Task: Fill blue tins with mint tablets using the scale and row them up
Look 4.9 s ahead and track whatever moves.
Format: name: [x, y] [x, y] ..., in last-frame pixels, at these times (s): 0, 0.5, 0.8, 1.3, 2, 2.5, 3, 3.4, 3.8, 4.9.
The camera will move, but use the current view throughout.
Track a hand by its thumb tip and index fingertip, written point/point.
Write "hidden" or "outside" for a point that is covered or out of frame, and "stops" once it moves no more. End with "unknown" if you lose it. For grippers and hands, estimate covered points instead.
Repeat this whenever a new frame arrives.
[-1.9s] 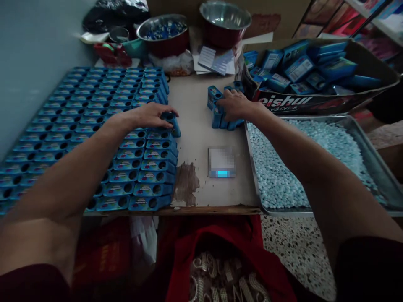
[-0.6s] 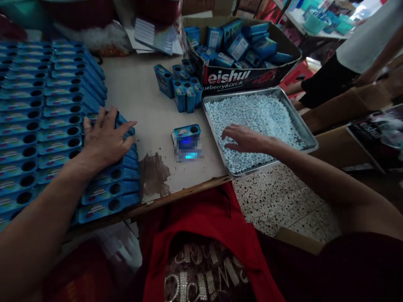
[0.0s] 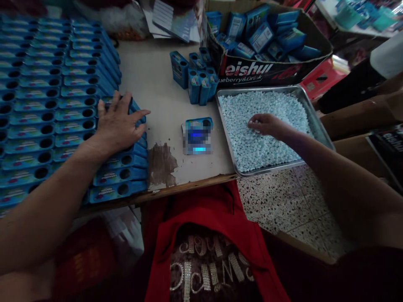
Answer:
small handful of mint tablets: [254, 124] [255, 120] [237, 116] [210, 121] [233, 120] [221, 109] [212, 111] [206, 117] [215, 116] [228, 118]
right hand: [246, 128]/[250, 127] [243, 125]/[252, 122] [226, 117]/[233, 115] [205, 125]/[202, 123] [229, 117]/[230, 111] [214, 111]/[216, 104] [199, 116]/[206, 110] [194, 115]/[200, 114] [200, 111]/[203, 108] [227, 120]/[227, 113]

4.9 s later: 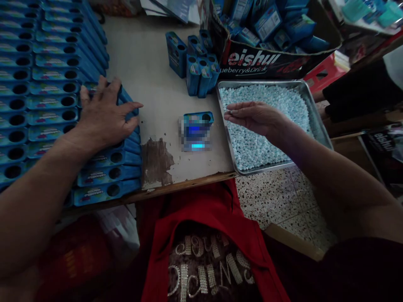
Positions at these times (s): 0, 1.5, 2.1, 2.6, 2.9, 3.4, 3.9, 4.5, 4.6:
blue tin: [198, 124] [198, 124] [198, 124] [198, 124] [202, 121] [112, 68] hidden hidden hidden
blue tin: [193, 76] [193, 76] [193, 76] [193, 76] [193, 76] [190, 90] [188, 89] [196, 124] [196, 124]
left hand: [139, 113]/[142, 107] [137, 114]/[143, 107] [136, 113]/[141, 108] [153, 106]/[144, 90] [203, 129]/[206, 110] [120, 59]/[116, 49] unknown
right hand: [229, 115]/[230, 107] [239, 139]/[236, 137] [223, 117]/[219, 115] [220, 91]/[215, 90] [197, 87]/[196, 66] [180, 93]/[187, 74] [194, 90]/[196, 88] [215, 105]/[219, 106] [236, 95]/[236, 97]

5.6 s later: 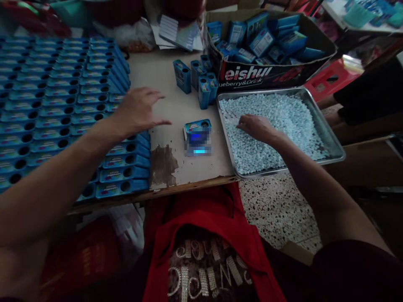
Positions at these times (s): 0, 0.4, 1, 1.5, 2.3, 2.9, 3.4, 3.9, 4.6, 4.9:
blue tin: [198, 132] [198, 126] [244, 104] [236, 107] [196, 132] [196, 132] [196, 132] [204, 125] [217, 108] [197, 130]
left hand: [176, 128]/[163, 104] [203, 133]/[195, 122] [240, 98]/[247, 102] [227, 103]/[236, 101] [190, 137]/[176, 118] [177, 142]/[167, 128] [187, 143]/[174, 123] [199, 129]/[203, 120] [213, 117]/[207, 104] [196, 136]/[186, 125]
right hand: [238, 125]/[239, 126] [226, 107]/[227, 113] [246, 106]/[242, 104] [243, 105]/[239, 105] [237, 138]/[234, 131] [245, 132]/[244, 133] [237, 130]/[241, 127] [224, 109]/[225, 114] [234, 102]/[230, 110] [251, 81]/[241, 102]

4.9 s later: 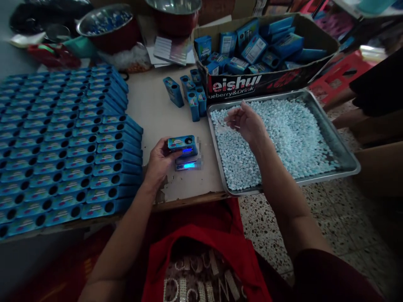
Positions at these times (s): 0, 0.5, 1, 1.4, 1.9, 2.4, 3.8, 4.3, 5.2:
blue tin: [182, 146] [182, 149] [182, 149] [185, 147] [161, 108] [133, 114] hidden hidden [118, 112]
blue tin: [194, 107] [194, 107] [194, 107] [194, 107] [194, 107] [197, 106] [191, 148] [191, 148] [224, 129]
handful of mint tablets: hidden hidden hidden hidden hidden hidden hidden [256, 130] [259, 114]
left hand: [184, 152]/[175, 140] [162, 156]/[153, 143] [169, 152]/[167, 138] [183, 154]/[183, 133] [162, 115]/[167, 99] [145, 121]/[144, 109] [144, 112]/[135, 104] [149, 107]/[141, 98] [224, 140]/[224, 127]
right hand: [238, 92]/[230, 113] [231, 139]/[228, 134] [233, 133]/[232, 132] [233, 133]/[233, 132] [223, 122]/[227, 121] [205, 108]/[195, 100] [228, 157]/[232, 152] [245, 119]/[253, 127] [262, 85]/[248, 104]

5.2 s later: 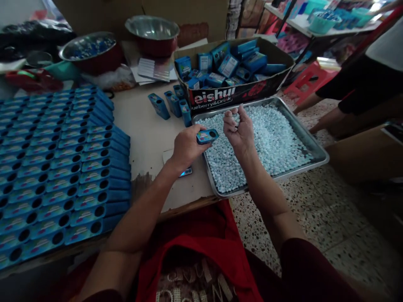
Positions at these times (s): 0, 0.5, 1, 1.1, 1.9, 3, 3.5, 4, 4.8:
blue tin: [207, 136] [219, 136] [217, 136] [215, 136] [171, 152] [168, 154] [168, 154] [152, 116] [120, 125]
handful of mint tablets: [235, 120] [233, 126] [236, 122] [243, 123] [227, 124] [218, 127] [216, 130] hidden hidden
left hand: [209, 146]/[207, 134] [222, 145]/[221, 134] [220, 146]/[218, 132] [222, 145]/[217, 131] [180, 157]/[169, 146] [152, 150]/[145, 145] [165, 154]/[149, 142] [154, 119]/[151, 106] [129, 124]/[128, 120]
right hand: [233, 96]/[225, 112] [236, 95]/[219, 105] [243, 95]/[229, 108] [247, 97]/[238, 110] [223, 113]/[225, 116] [215, 123]/[217, 120] [211, 124]/[212, 123] unknown

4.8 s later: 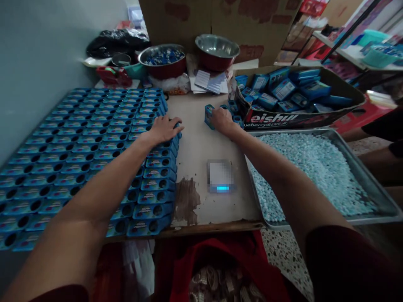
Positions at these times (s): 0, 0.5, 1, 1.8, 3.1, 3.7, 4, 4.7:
blue tin: [210, 117] [222, 160] [220, 164] [220, 164] [272, 155] [260, 154] [226, 168] [227, 171]
left hand: [182, 128]/[180, 124] [175, 123]/[175, 121] [187, 130]/[178, 118] [204, 159]/[212, 130] [272, 165]/[271, 152] [263, 162]/[254, 148] [231, 173]/[218, 160] [218, 173]/[207, 163]
right hand: [210, 118]/[211, 117] [228, 160]/[230, 162] [264, 175]/[263, 167] unknown

